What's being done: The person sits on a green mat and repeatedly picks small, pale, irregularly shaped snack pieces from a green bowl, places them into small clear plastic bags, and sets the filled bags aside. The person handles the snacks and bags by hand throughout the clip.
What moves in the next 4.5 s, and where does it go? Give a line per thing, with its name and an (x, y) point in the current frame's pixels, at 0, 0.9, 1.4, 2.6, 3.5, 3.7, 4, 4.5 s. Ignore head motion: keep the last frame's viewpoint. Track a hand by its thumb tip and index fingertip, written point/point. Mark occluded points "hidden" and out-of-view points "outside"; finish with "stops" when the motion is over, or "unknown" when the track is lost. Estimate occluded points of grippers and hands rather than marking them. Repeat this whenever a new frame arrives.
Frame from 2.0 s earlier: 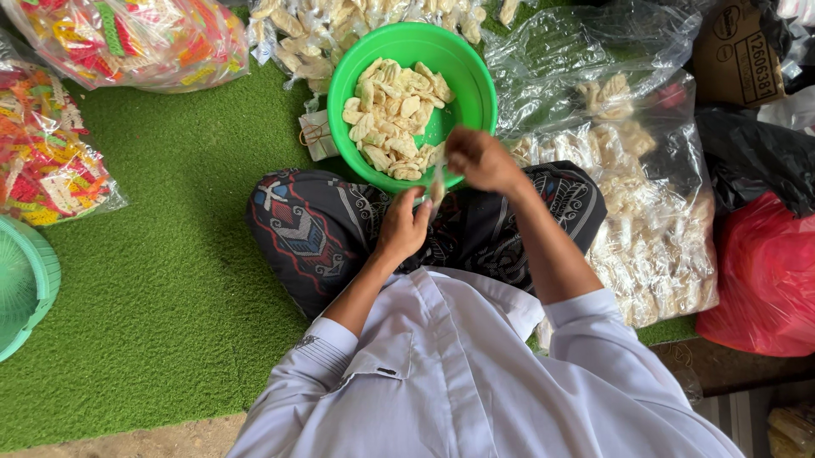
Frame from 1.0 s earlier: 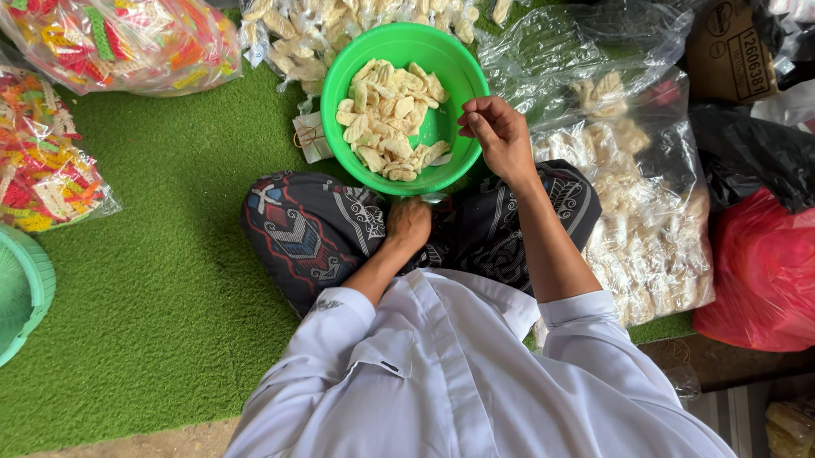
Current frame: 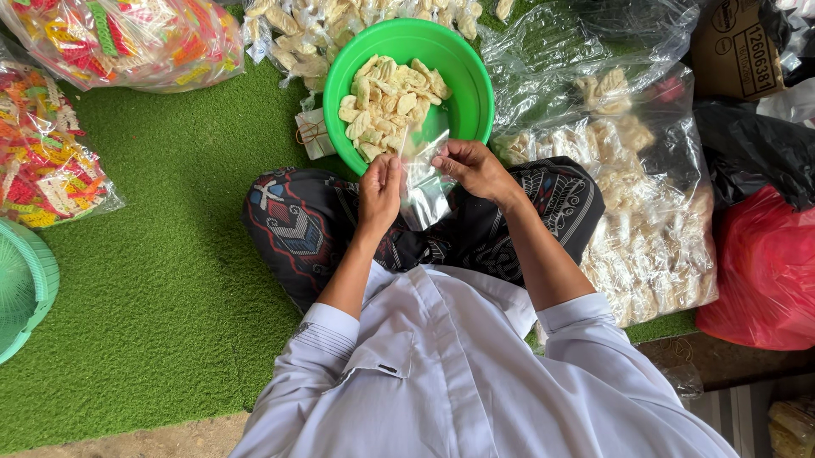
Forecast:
small clear plastic bag: (420, 182) (373, 178) (413, 198) (409, 221) (422, 186) (420, 194) (415, 200) (423, 178)
pale snack pieces: hidden hidden hidden (421, 137) (412, 161) (411, 183) (410, 215) (424, 200)
left hand: (397, 158)/(406, 167) (363, 134)/(356, 145) (399, 164)/(403, 170) (398, 212)/(403, 208) (417, 174)/(423, 148) (422, 190)/(408, 131) (434, 192)/(437, 185) (424, 183)/(421, 195)
right hand: (435, 162)/(441, 171) (438, 203)/(454, 195) (419, 182)/(420, 185) (412, 143)/(416, 121) (431, 182)/(417, 174) (431, 193)/(425, 183) (425, 178)/(417, 184) (431, 169)/(432, 172)

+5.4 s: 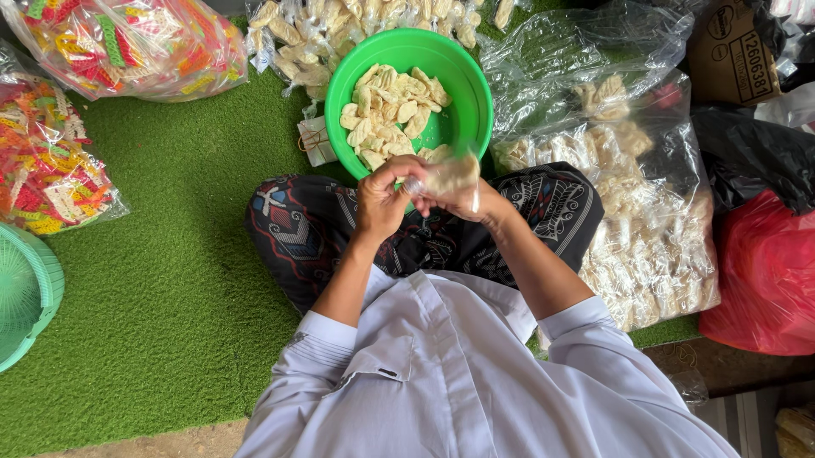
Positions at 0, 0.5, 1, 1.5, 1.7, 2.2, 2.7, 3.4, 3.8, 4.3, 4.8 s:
small clear plastic bag: (446, 178) (447, 212) (407, 185) (406, 176) (409, 173) (408, 172) (423, 183) (419, 191) (438, 161) hidden hidden
pale snack pieces: (452, 176) (452, 215) (411, 190) hidden hidden hidden hidden hidden (437, 167) hidden hidden
left hand: (421, 181)/(423, 177) (433, 210)/(433, 204) (400, 172)/(400, 169) (408, 168)/(411, 163) (410, 169)/(411, 163) (410, 169)/(409, 163) (428, 183)/(427, 179) (417, 184)/(421, 192) (426, 215)/(423, 204) (450, 213)/(443, 201) (425, 217)/(424, 191)
right hand: (426, 192)/(418, 190) (431, 195)/(429, 200) (409, 180)/(409, 168) (414, 182)/(412, 162) (416, 183)/(418, 157) (416, 185)/(423, 156) (428, 183)/(436, 170) (424, 198)/(430, 190) (448, 128)/(446, 128) (467, 135)/(462, 135) (432, 185)/(424, 161)

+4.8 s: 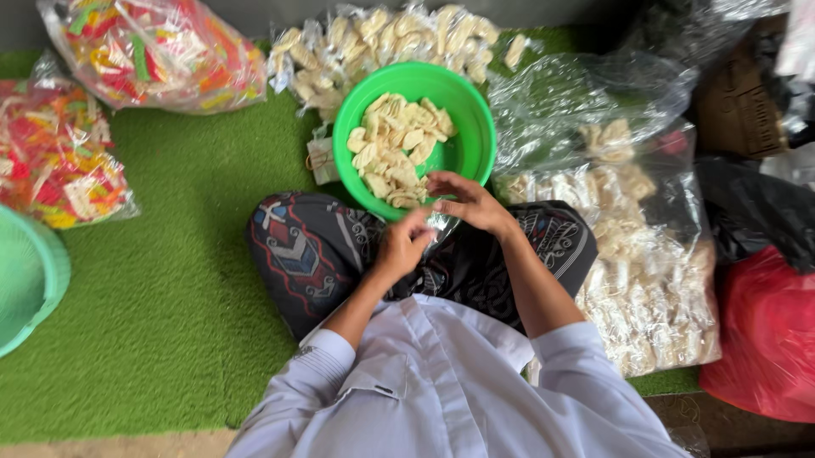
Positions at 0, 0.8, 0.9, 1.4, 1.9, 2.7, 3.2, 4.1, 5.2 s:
small clear plastic bag: (438, 228) (422, 193) (416, 204) (417, 232) (417, 232) (418, 221) (426, 209) (431, 224) (463, 201)
pale snack pieces: hidden hidden hidden hidden hidden (432, 147) (423, 189) (425, 248) (472, 199)
left hand: (431, 236)/(431, 210) (396, 192)/(395, 187) (389, 188)/(390, 189) (417, 212)/(412, 206) (401, 230)/(388, 242) (393, 219)/(401, 217) (420, 208)/(422, 192) (442, 225)/(448, 230) (457, 204)/(460, 194)
right hand: (440, 205)/(434, 181) (450, 184)/(446, 183) (451, 194)/(446, 195) (424, 217)/(420, 210) (447, 199)/(441, 200) (445, 144)/(440, 136) (446, 209)/(423, 193) (445, 211)/(460, 174) (459, 194)/(455, 188)

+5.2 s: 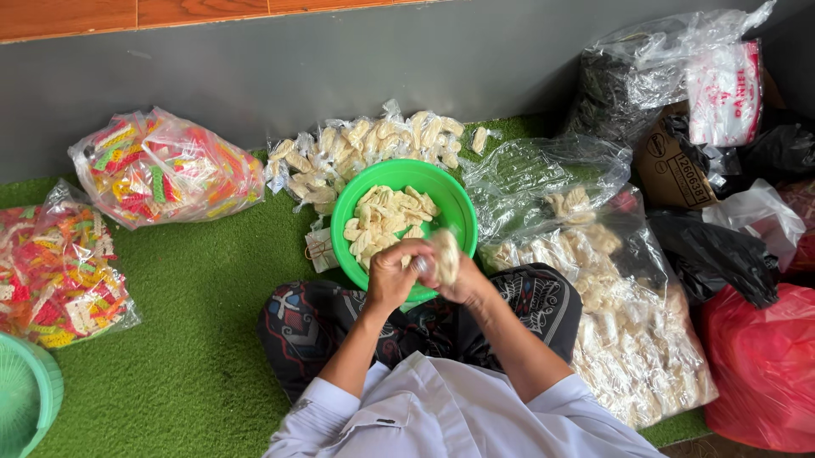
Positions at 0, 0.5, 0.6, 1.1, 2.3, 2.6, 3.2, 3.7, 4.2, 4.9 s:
small clear plastic bag: (437, 258) (437, 304) (422, 297) (414, 288) (419, 290) (422, 295) (421, 289) (414, 289) (422, 302) hidden
pale snack pieces: (444, 256) (438, 308) (424, 305) hidden hidden hidden hidden hidden hidden hidden
left hand: (431, 260)/(432, 251) (435, 300)/(433, 297) (421, 280)/(422, 278) (414, 279)/(417, 275) (423, 284)/(421, 281) (426, 295)/(425, 292) (420, 289)/(418, 287) (416, 288)/(411, 284) (417, 287)/(417, 289) (442, 310)/(435, 303)
right hand: (434, 254)/(429, 248) (436, 286)/(428, 284) (426, 281)/(423, 275) (420, 300)/(420, 274) (422, 294)/(429, 276) (426, 297)/(428, 280) (424, 303)/(419, 284) (419, 296)/(419, 287) (420, 292)/(420, 285) (461, 171)/(459, 164)

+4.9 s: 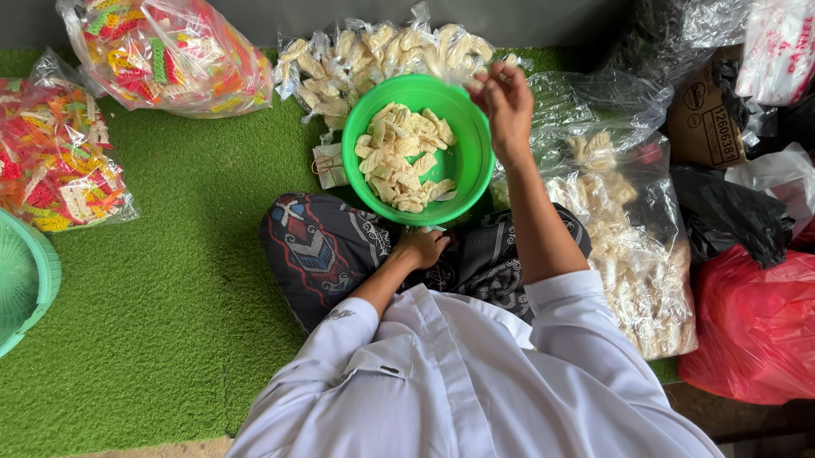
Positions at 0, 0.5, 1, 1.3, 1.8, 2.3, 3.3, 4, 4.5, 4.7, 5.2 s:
small clear plastic bag: hidden hidden hidden (438, 223) (433, 216) (428, 218) (412, 221) (411, 204) (432, 204) stops
pale snack pieces: hidden hidden hidden hidden hidden hidden hidden (442, 170) (426, 180) (420, 176) (423, 209)
left hand: (446, 239)/(440, 231) (420, 234)/(422, 226) (419, 226)/(420, 215) (424, 228)/(425, 229) (422, 212)/(422, 208) (421, 196)/(418, 186) (383, 211)/(388, 210) (381, 193)/(388, 191) (424, 193)/(430, 174) (429, 189)/(434, 161) (437, 195)/(444, 192)
right hand: (494, 88)/(494, 79) (474, 160)/(469, 159) (473, 171)/(469, 171) (474, 171)/(470, 172) (447, 199)/(442, 182) (432, 196)/(432, 198) (458, 154)/(456, 152) (446, 160)/(451, 158) (436, 182)/(436, 176) (444, 198)/(425, 188) (437, 172)/(435, 173)

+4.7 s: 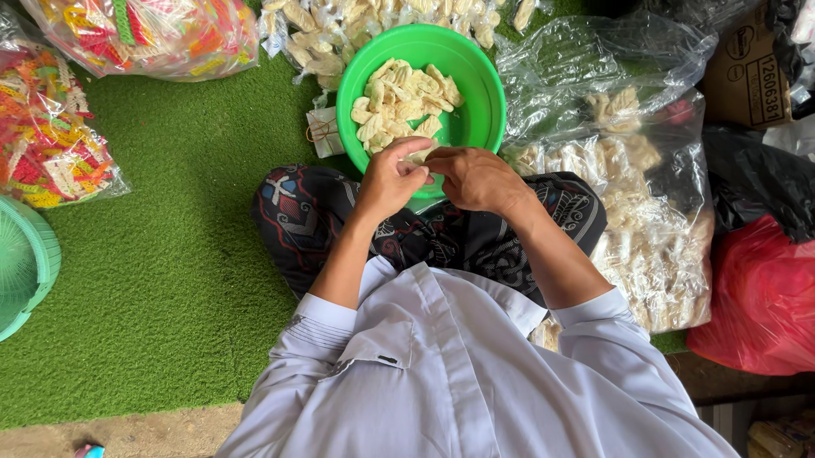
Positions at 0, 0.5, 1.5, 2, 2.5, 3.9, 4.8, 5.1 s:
small clear plastic bag: (427, 182) (427, 187) (425, 162) (440, 172) (430, 147) (438, 165) (449, 187) (469, 35)
pale snack pieces: (418, 156) (422, 193) (436, 185) (437, 182) (436, 137) hidden (452, 199) (474, 22)
left hand: (428, 170)/(434, 139) (437, 176)/(445, 173) (443, 167)/(451, 181) (435, 166)/(439, 171) (427, 151)/(426, 138) (440, 166)/(441, 159) (440, 168)/(439, 173) (457, 210)/(451, 204)
right hand: (444, 181)/(423, 170) (436, 154)/(433, 155) (443, 148)/(444, 118) (455, 139)/(446, 158) (441, 170)/(437, 173) (444, 167)/(450, 147) (450, 158)/(449, 153) (508, 64)/(508, 52)

